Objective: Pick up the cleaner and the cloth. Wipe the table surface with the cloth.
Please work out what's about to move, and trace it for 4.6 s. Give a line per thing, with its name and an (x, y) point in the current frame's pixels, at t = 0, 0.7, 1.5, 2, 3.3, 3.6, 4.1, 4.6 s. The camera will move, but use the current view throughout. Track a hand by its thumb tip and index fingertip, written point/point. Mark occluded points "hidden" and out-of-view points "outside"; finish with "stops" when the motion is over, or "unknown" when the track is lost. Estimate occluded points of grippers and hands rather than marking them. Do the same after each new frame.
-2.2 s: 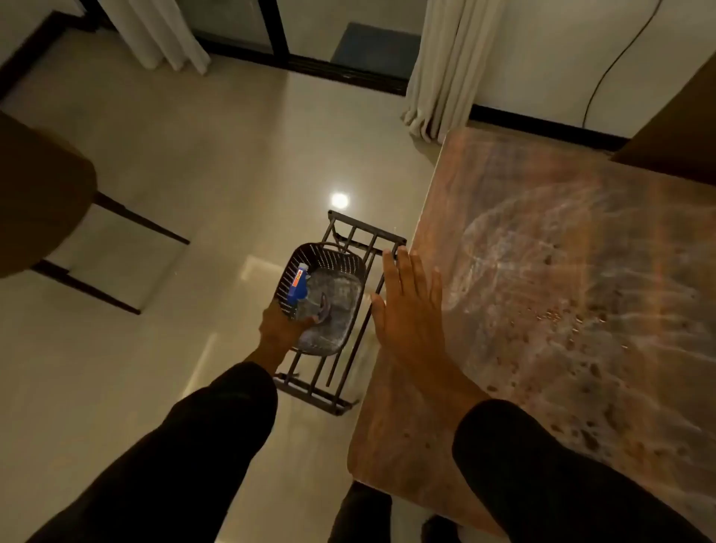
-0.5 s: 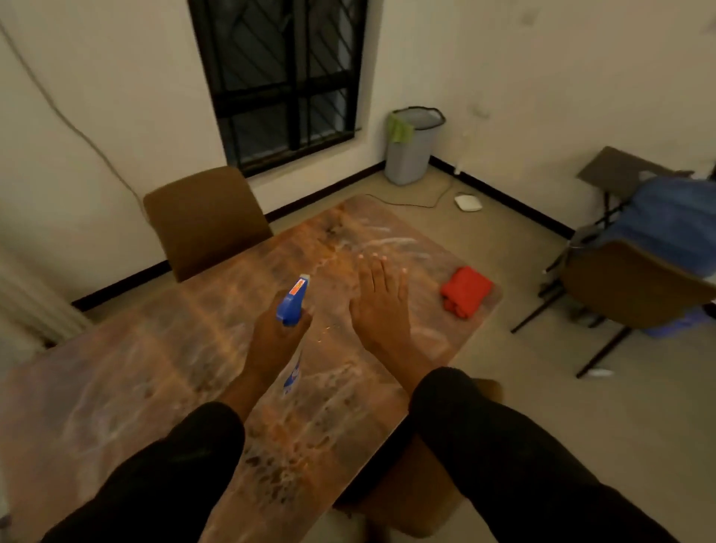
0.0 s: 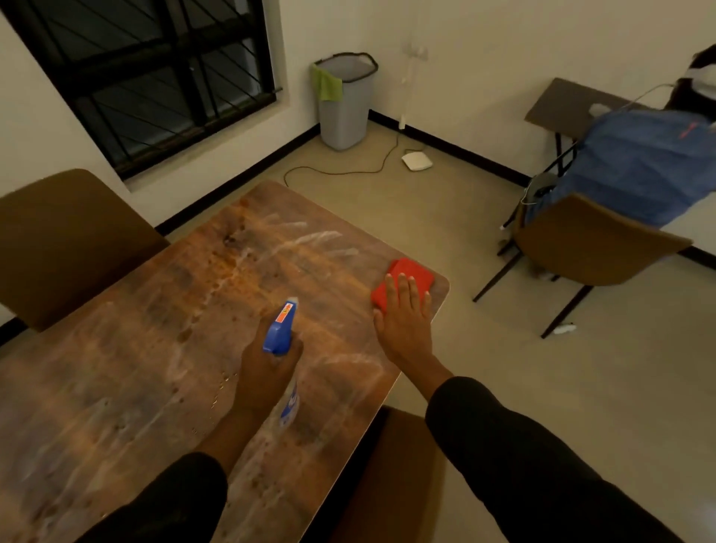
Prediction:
clear spray bottle with blue trigger head: (280, 340) (287, 310) outside outside outside outside outside outside
red cloth: (404, 283) (401, 283) (182, 349) outside outside outside outside outside
left hand: (299, 339)/(289, 322) (305, 303)/(296, 298) outside outside outside outside outside outside
right hand: (377, 308)/(392, 279) (390, 294)/(396, 280) (161, 352)/(167, 336) outside outside outside outside outside

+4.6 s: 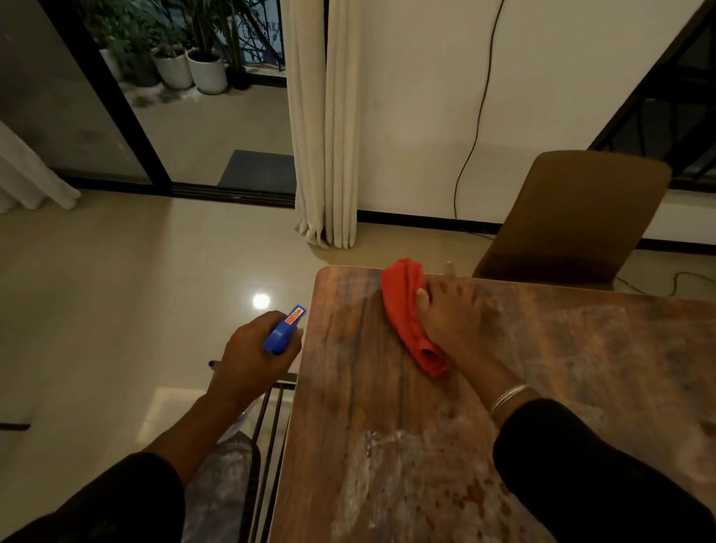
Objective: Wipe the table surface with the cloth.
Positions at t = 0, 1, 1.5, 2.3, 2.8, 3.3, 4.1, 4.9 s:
clear spray bottle with blue trigger head: (279, 340) (264, 342) (272, 332) (286, 333) (270, 361) (264, 360) (486, 351) (566, 305)
red cloth: (412, 317) (341, 325) (345, 310) (420, 362) (348, 384) (359, 363) (426, 435) (615, 385)
left hand: (300, 332)/(292, 333) (289, 334)/(277, 336) (296, 327)/(290, 329) (309, 331)/(303, 332) (299, 352)/(288, 356) (290, 357)/(285, 350) (518, 357)/(511, 347) (593, 308)/(581, 302)
right hand: (419, 289)/(426, 277) (293, 340)/(288, 312) (316, 322)/(308, 293) (398, 378)/(401, 340) (290, 408)/(313, 365) (322, 373)/(333, 334) (387, 454)/(393, 408) (587, 374)/(599, 341)

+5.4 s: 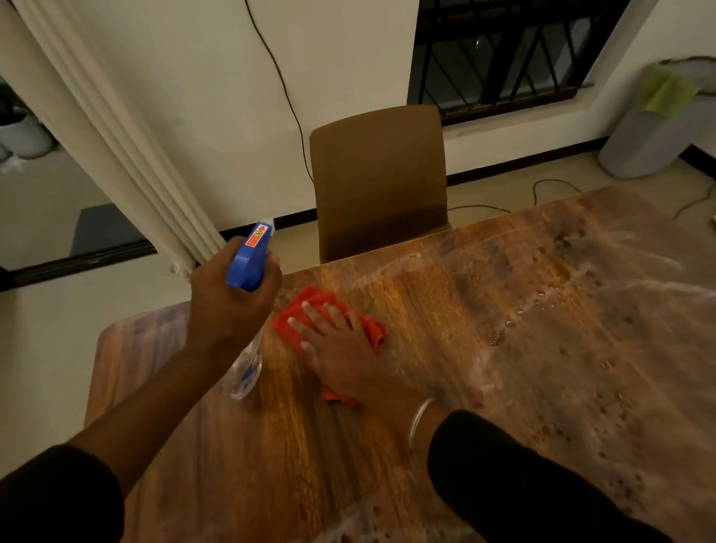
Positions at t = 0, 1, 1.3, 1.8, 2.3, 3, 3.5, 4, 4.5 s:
clear spray bottle with blue trigger head: (247, 269) (284, 289) (354, 268) (422, 263) (528, 261) (643, 246) (585, 226) (598, 212) (584, 183)
red cloth: (329, 334) (442, 258) (389, 339) (427, 384) (518, 364) (600, 328) (591, 312) (706, 271) (582, 290)
left hand: (276, 258)/(266, 257) (312, 283)/(304, 278) (377, 264)/(375, 272) (448, 261)/(463, 260) (554, 270)/(553, 264) (647, 252)/(656, 252) (602, 239)/(606, 224) (623, 221)/(617, 209) (598, 188)/(609, 179)
right hand: (299, 346)/(294, 316) (411, 260)/(416, 235) (370, 362)/(356, 331) (414, 414)/(399, 377) (501, 392)/(489, 356) (575, 342)/(570, 309) (562, 327)/(557, 295) (688, 259)/(679, 245) (571, 300)/(551, 277)

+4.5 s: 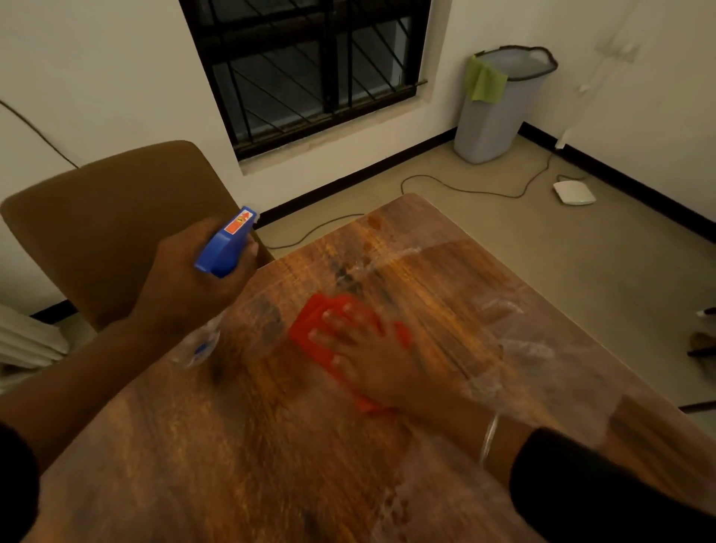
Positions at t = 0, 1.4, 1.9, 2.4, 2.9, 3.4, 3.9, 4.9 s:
clear spray bottle with blue trigger head: (220, 254) (228, 228) (229, 251) (200, 252) (198, 260) (334, 242) (382, 264) (351, 315)
red cloth: (349, 341) (378, 235) (421, 216) (233, 335) (444, 260) (361, 371) (502, 302) (296, 449)
left hand: (257, 252)/(249, 245) (255, 228)/(250, 213) (251, 248)/(246, 228) (225, 246)/(218, 229) (229, 257)/(226, 244) (368, 243)/(358, 222) (405, 263)/(405, 255) (379, 322)/(374, 288)
right hand: (335, 359)/(316, 333) (348, 239)/(343, 217) (402, 213)/(400, 191) (197, 382)/(181, 332) (427, 256)/(422, 233) (345, 422)/(325, 375) (459, 316)/(459, 287) (252, 500)/(250, 456)

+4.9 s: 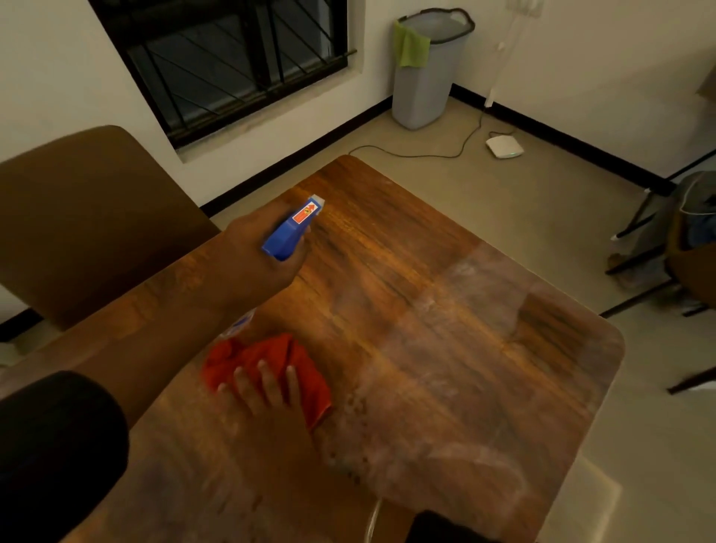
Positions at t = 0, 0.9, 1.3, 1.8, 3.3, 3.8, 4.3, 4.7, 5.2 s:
clear spray bottle with blue trigger head: (285, 238) (247, 401) (419, 454) (457, 447) (403, 298) (435, 260) (443, 262) (468, 266) (497, 264)
red cloth: (267, 378) (338, 432) (597, 389) (627, 408) (447, 326) (418, 355) (485, 299) (490, 264) (533, 305)
left hand: (309, 240)/(301, 215) (275, 406)/(252, 398) (433, 460)/(420, 481) (467, 453)/(455, 469) (431, 304)/(422, 292) (453, 265)/(452, 259) (464, 268)/(462, 255) (491, 273)/(491, 255) (522, 272)/(521, 255)
right hand: (235, 421)/(227, 391) (338, 426)/(333, 409) (617, 391)/(609, 363) (653, 405)/(664, 376) (424, 332)/(404, 306) (398, 374)/(374, 347) (460, 301)/(449, 278) (469, 256)/(471, 236) (508, 297)/(511, 274)

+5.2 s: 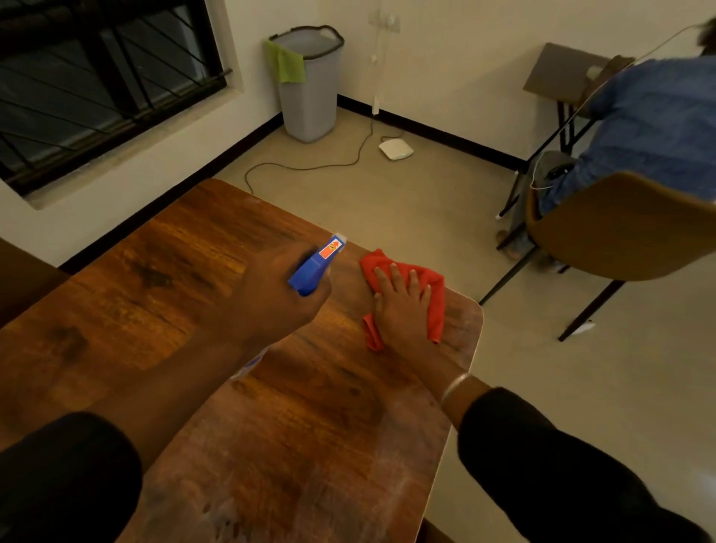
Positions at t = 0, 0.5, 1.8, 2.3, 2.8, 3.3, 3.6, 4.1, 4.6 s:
clear spray bottle with blue trigger head: (310, 273) (310, 285) (307, 289) (153, 347) outside outside outside outside hidden
red cloth: (403, 297) (460, 327) (374, 468) (312, 388) (214, 417) outside outside (374, 509) outside
left hand: (337, 276)/(328, 261) (339, 289)/(329, 269) (333, 288)/(324, 293) (190, 342)/(170, 341) (32, 460)/outside outside/(0, 539) outside outside unknown
right hand: (379, 294)/(380, 271) (442, 324)/(442, 301) (354, 505)/(326, 470) (279, 412)/(269, 376) (175, 439)/(169, 401) outside outside/(229, 509) (338, 510)/(345, 457) outside

